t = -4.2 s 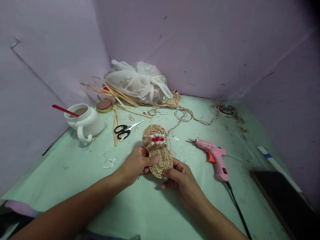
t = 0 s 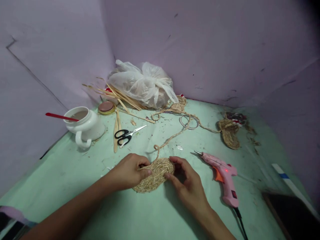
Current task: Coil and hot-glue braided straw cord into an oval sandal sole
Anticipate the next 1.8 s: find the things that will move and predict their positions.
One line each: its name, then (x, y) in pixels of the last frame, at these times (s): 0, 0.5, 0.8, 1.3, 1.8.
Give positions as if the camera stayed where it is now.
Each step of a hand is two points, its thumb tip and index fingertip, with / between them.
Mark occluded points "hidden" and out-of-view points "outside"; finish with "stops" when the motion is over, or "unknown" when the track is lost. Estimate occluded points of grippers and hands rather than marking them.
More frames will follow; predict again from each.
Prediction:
plain coiled straw sole: (153, 175) (158, 167) (157, 159) (152, 160) (153, 161)
left hand: (151, 171)/(148, 175) (151, 155)/(152, 158) (150, 159)/(152, 148) (147, 154)/(149, 149) (147, 155)/(149, 150)
right hand: (168, 173)/(169, 159) (173, 166)/(176, 157) (169, 167)/(174, 161) (164, 174)/(168, 161) (169, 170)/(173, 160)

